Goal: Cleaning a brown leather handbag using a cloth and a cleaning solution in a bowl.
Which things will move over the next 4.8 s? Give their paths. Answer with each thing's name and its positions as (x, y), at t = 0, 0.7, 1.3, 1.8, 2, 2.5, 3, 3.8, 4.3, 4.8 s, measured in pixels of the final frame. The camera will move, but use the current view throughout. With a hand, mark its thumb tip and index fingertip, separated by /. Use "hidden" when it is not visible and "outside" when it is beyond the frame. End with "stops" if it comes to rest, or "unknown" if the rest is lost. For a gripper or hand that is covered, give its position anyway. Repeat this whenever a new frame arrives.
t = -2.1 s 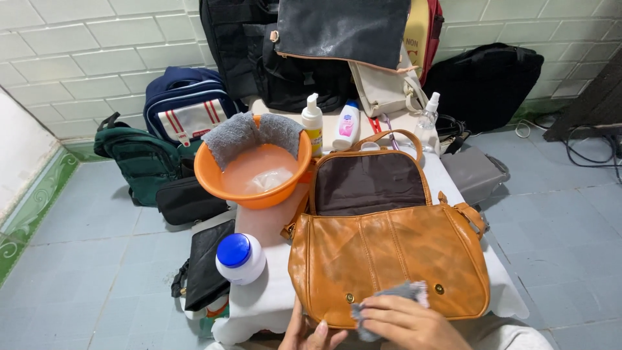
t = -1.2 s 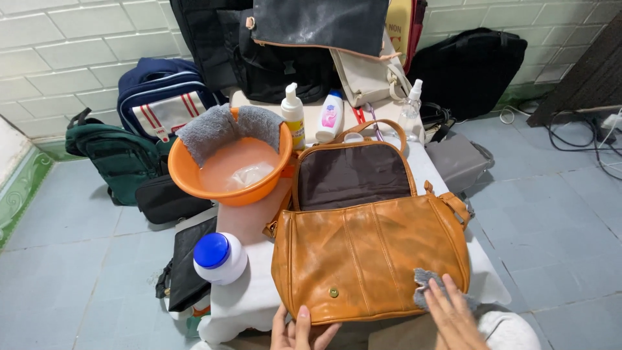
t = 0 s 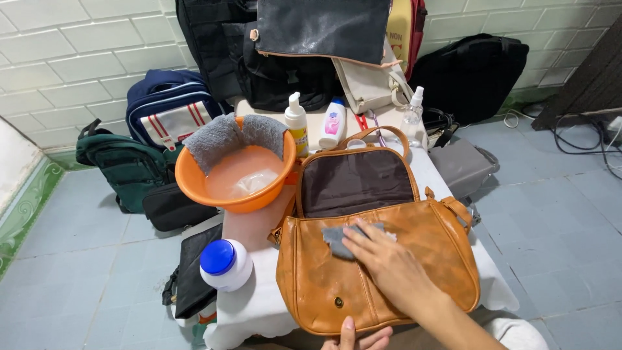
brown leather handbag: (374, 243) (385, 239) (381, 239) (376, 232) (378, 236) (378, 229) (380, 234) (386, 227) (390, 228) (383, 228)
small grey and pink cloth: (348, 240) (333, 221) (315, 219) (352, 243) (362, 224) (363, 249) (411, 314) (436, 245) (436, 271) (442, 284)
left hand: (349, 323)/(359, 313) (355, 319)/(368, 312) (351, 319)/(363, 308) (359, 318)/(370, 312) (358, 318)/(367, 300) (362, 319)/(373, 309) (353, 311)/(367, 297) (362, 297)/(377, 317) (361, 298)/(382, 312) (364, 312)/(378, 331)
right hand: (367, 259)/(345, 237) (349, 239)/(324, 218) (333, 240)/(315, 215) (369, 254)/(344, 240) (384, 238)/(359, 217) (367, 268)/(350, 254) (432, 316)/(410, 308) (439, 277)/(433, 259) (421, 303)/(434, 276) (466, 273)/(446, 264)

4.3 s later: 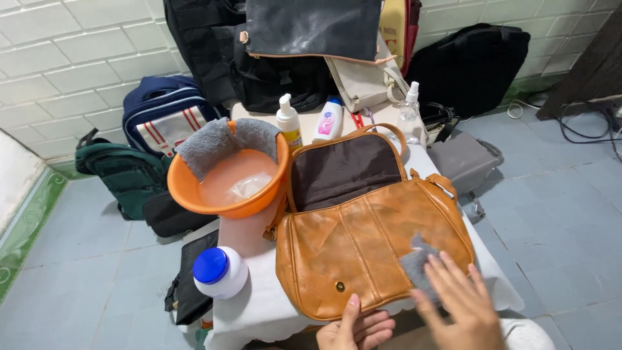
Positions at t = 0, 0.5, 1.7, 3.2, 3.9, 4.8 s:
brown leather handbag: (367, 228) (360, 228) (360, 228) (354, 230) stops
small grey and pink cloth: (422, 267) (427, 280) (389, 298) (406, 215) (427, 253) (437, 283)
left hand: (351, 299)/(372, 311) (354, 312)/(369, 330) (388, 286)/(386, 278) (378, 233)/(371, 201) (381, 229)/(369, 199) (382, 231)/(366, 200)
right hand: (409, 300)/(420, 273) (450, 268)/(431, 259) (400, 300)/(406, 281) (416, 245)/(396, 206) (447, 267)/(420, 234) (443, 313)/(434, 274)

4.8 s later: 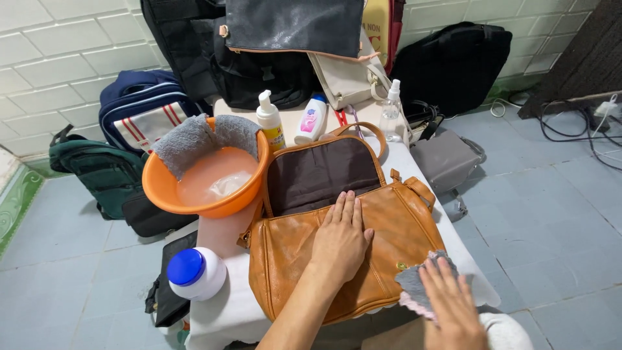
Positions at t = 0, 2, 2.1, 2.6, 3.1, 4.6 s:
small grey and pink cloth: (425, 284) (471, 301) (481, 289) (430, 215) (439, 248) (483, 217)
left hand: (371, 231)/(355, 199) (378, 251)/(383, 210) (436, 279)/(422, 235) (399, 237)/(400, 243) (404, 242)/(404, 245) (424, 243)/(421, 251)
right hand: (430, 314)/(422, 275) (489, 314)/(481, 286) (506, 309)/(496, 287) (444, 241)/(435, 211) (450, 282)/(440, 256) (486, 231)/(481, 214)

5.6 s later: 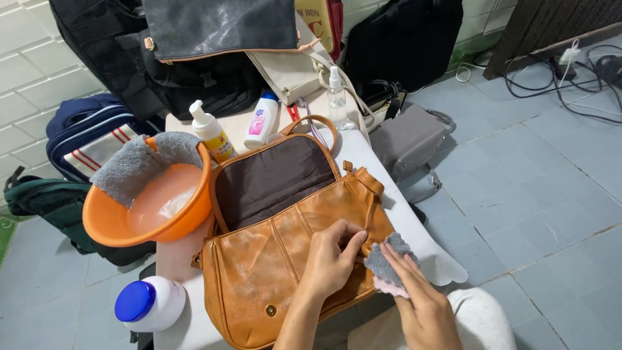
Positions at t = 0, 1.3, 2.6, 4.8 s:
small grey and pink cloth: (391, 263) (387, 309) (381, 246) (408, 254)
left hand: (365, 237)/(366, 241) (361, 237)/(363, 243) (359, 246)/(349, 251) (353, 230)/(332, 258)
right hand: (396, 294)/(385, 250) (399, 323)/(397, 308) (377, 273)/(384, 237) (414, 254)/(408, 242)

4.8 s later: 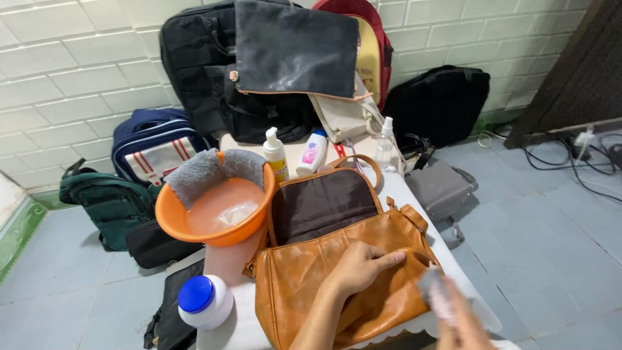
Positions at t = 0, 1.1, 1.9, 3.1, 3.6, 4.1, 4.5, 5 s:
small grey and pink cloth: (437, 293) (415, 267) (378, 294) (417, 291) (403, 297) (417, 314) (440, 265) (403, 280)
left hand: (400, 255)/(377, 278) (392, 253)/(391, 260) (393, 250)/(380, 273) (401, 255)/(377, 277) (401, 256)/(383, 275) (397, 257)/(383, 277) (399, 259)/(384, 276) (327, 314)/(317, 319)
right hand: (445, 292)/(436, 281) (414, 298)/(407, 267) (376, 317)/(370, 301) (411, 325)/(406, 291) (398, 330)/(393, 306) (453, 322)/(439, 308) (437, 297)/(441, 278) (406, 311)/(397, 268)

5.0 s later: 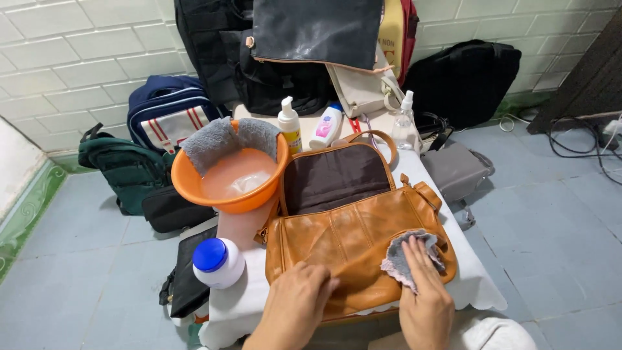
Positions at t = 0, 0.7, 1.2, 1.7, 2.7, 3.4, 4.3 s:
brown leather handbag: (355, 231) (348, 232) (346, 233) (348, 229) (347, 230) (347, 236) (341, 235)
small grey and pink cloth: (410, 257) (383, 269) (366, 281) (317, 296) (313, 290) (314, 340) (361, 285)
left hand: (334, 282)/(324, 286) (327, 257)/(315, 266) (326, 254)/(320, 263) (324, 253)/(320, 263) (322, 251)/(316, 264) (325, 253)/(316, 262) (304, 290)/(267, 284)
right hand: (410, 286)/(405, 245) (393, 299)/(380, 264) (375, 305)/(367, 277) (325, 322)/(321, 292) (323, 319)/(314, 292) (342, 324)/(321, 320) (359, 293)/(358, 268)

